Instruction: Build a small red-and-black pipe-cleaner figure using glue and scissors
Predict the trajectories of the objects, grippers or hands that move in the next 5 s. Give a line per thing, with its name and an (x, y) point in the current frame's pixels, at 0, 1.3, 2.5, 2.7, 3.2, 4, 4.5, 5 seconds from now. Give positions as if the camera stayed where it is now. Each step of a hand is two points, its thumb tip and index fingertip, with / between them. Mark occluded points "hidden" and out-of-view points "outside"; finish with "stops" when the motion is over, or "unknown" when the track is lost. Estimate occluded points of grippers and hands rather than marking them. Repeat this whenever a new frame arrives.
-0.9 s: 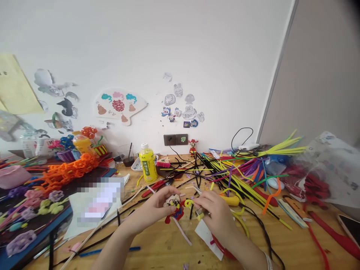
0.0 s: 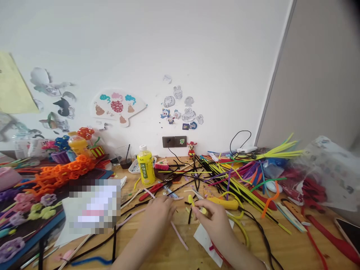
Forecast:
short yellow pipe cleaner: (196, 205) (187, 193) (190, 197) stops
translucent yellow lighter: hidden (202, 200) (208, 203) (207, 205) (203, 204) (202, 203) stops
left hand: (173, 207)/(177, 205) (179, 203)/(180, 202) (179, 208)/(183, 203) (180, 208)/(183, 203) (181, 209)/(184, 204) (180, 208)/(183, 204) (178, 206)/(181, 204) (180, 209)/(184, 204)
right hand: (194, 209)/(192, 212) (203, 199)/(206, 215) (208, 193)/(209, 204) (206, 194)/(205, 206) (202, 198)/(198, 206) (201, 201)/(198, 207) (202, 201)/(198, 204) (200, 201)/(195, 202)

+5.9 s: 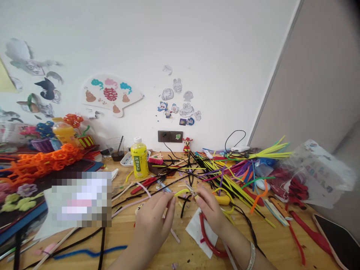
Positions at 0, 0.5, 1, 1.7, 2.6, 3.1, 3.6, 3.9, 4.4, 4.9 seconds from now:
short yellow pipe cleaner: (180, 192) (177, 189) (173, 186) (174, 184) (170, 182) (167, 181) (160, 176) (162, 177) (167, 181) (166, 182)
translucent yellow lighter: (195, 195) (188, 210) (177, 219) (181, 218) stops
scissors with red and yellow handles: (206, 224) (206, 224) (206, 224) (206, 224) (207, 211) (201, 199) (209, 195) (204, 199) (199, 203) (200, 203)
yellow hot glue gun: (221, 200) (221, 200) (221, 200) (210, 198) (223, 192) stops
left hand: (172, 201)/(176, 198) (170, 198)/(171, 196) (168, 193)/(169, 194) (168, 193)/(168, 195) (163, 190)/(164, 194) (162, 190)/(163, 192) (157, 184)/(158, 188) (159, 186)/(159, 188) (164, 190)/(165, 192) (162, 189)/(163, 190)
right hand: (195, 197)/(191, 197) (182, 213)/(183, 209) (182, 219)/(178, 215) (208, 183)/(204, 184) (213, 225)/(206, 208) (195, 204)/(195, 190) (200, 193)/(203, 187) (198, 202)/(198, 189) (194, 212)/(193, 196) (194, 212)/(193, 195)

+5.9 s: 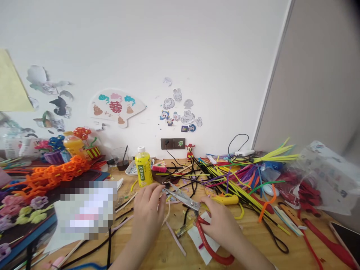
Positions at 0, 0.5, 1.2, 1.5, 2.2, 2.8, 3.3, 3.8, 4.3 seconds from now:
scissors with red and yellow handles: (200, 214) (195, 221) (196, 220) (202, 213) (205, 205) (201, 211) stops
tiny singed pipe-cleaner piece: hidden hidden hidden hidden (169, 190) (163, 186) (162, 186) (160, 191) (162, 193)
left hand: (165, 194)/(166, 187) (168, 201)/(171, 202) (170, 205)/(175, 206) (170, 195)/(169, 200) (169, 192)/(168, 201) (164, 187)/(162, 189) (161, 186)/(160, 199) (164, 189)/(162, 200) (167, 192)/(164, 211)
right hand: (202, 221)/(198, 204) (200, 227)/(194, 209) (202, 223)/(194, 209) (209, 218)/(203, 206) (202, 212)/(204, 192) (201, 218)/(199, 200) (201, 220)/(198, 203) (200, 221)/(198, 204) (201, 217)/(200, 202)

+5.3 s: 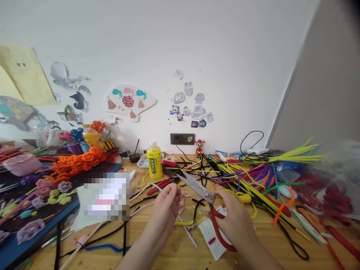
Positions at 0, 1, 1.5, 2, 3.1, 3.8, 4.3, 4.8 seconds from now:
small red-and-black pipe-cleaner figure: (168, 211) (168, 211) (168, 211) (163, 222) (208, 219) (209, 220) (211, 225) (216, 224)
scissors with red and yellow handles: (214, 206) (220, 227) stops
left hand: (180, 184)/(178, 193) (197, 200)/(197, 206) (190, 209)/(197, 202) (161, 219)/(163, 218) (205, 224)/(207, 218) (207, 226)/(207, 220) (205, 211)/(201, 221) (205, 209)/(200, 219)
right hand: (213, 209)/(214, 193) (209, 210)/(203, 210) (206, 214)/(203, 217) (207, 211)/(206, 214) (207, 209)/(206, 211) (206, 209)/(208, 212) (204, 209)/(206, 207) (204, 208)/(204, 209)

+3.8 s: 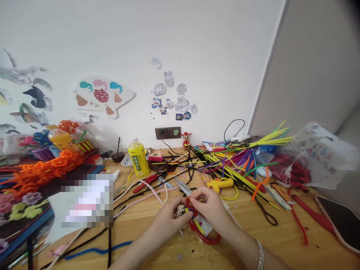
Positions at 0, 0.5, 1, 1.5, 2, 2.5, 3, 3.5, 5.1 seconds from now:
small red-and-black pipe-cleaner figure: (184, 211) (186, 215) (188, 213) (190, 208) (192, 203) (192, 205) (189, 202) (191, 210) (179, 197)
yellow hot glue gun: (219, 184) (219, 184) (219, 184) (219, 184) (219, 184) (219, 184) (219, 184) (219, 184) (212, 187)
left hand: (191, 214)/(192, 209) (189, 201)/(186, 211) (189, 199)/(185, 209) (185, 197)/(190, 202) (184, 197)/(192, 215) (197, 207)/(195, 205) (192, 203)/(190, 199) (195, 214)/(194, 211) (189, 199)/(185, 195)
right hand: (190, 199)/(193, 201) (188, 199)/(190, 197) (188, 198)/(188, 199) (191, 192)/(192, 196) (197, 187)/(197, 191) (193, 190)/(194, 194) (194, 192)/(193, 196) (192, 202)/(193, 204) (205, 192)/(208, 190)

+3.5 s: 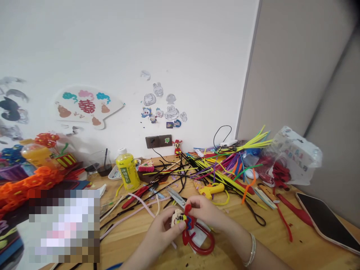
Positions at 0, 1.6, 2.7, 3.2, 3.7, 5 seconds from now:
small red-and-black pipe-cleaner figure: (183, 221) (172, 208) (173, 208) (173, 208) (172, 208) (170, 207)
yellow hot glue gun: (212, 191) (203, 194) hidden (205, 194) (206, 193) (205, 196)
left hand: (187, 225)/(187, 221) (180, 210)/(178, 205) stops
right hand: (184, 212)/(186, 214) (196, 201)/(200, 198) unknown

